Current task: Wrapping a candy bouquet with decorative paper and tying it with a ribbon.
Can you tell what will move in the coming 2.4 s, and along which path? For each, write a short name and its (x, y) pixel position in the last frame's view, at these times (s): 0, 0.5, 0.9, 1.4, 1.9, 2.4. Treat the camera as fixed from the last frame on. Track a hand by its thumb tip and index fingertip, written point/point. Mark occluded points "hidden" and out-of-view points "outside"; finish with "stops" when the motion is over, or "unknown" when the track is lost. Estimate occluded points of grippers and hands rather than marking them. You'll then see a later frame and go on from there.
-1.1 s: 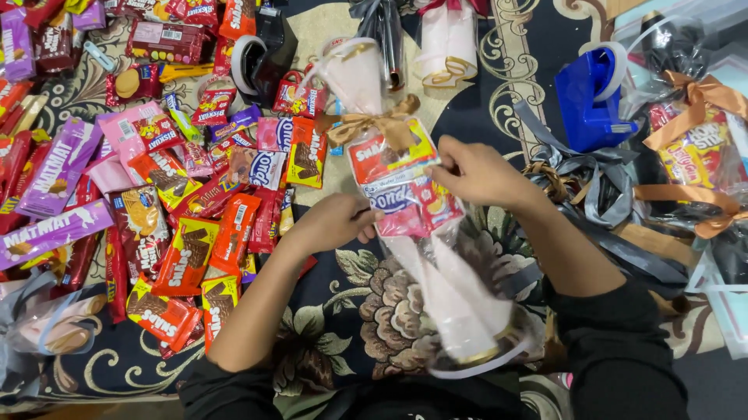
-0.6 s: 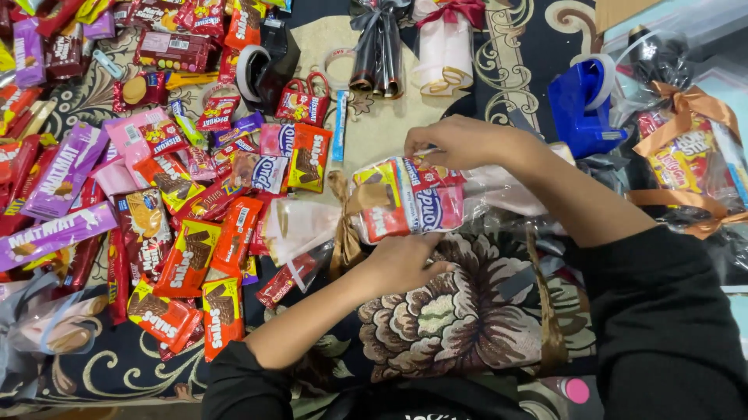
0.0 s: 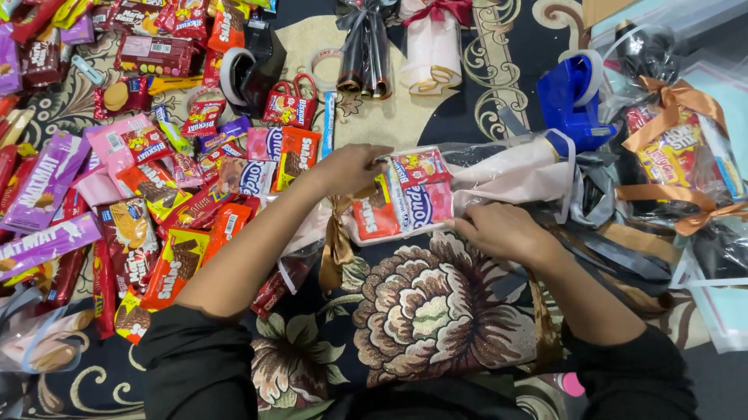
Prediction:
cellophane-wrapped candy bouquet with pale pink paper and gold bow: (415, 194) (398, 211) (400, 213) (399, 226) (394, 235) (392, 236)
left hand: (385, 168)/(390, 153) (359, 160)/(359, 174) (384, 168)/(381, 150) (366, 160)/(371, 140) (391, 168)/(383, 160) (383, 165)/(386, 152)
right hand: (444, 222)/(468, 232) (427, 160)/(426, 169) (400, 162)/(407, 169) (427, 151)/(433, 142) (401, 168)/(404, 163) (407, 168)/(401, 171)

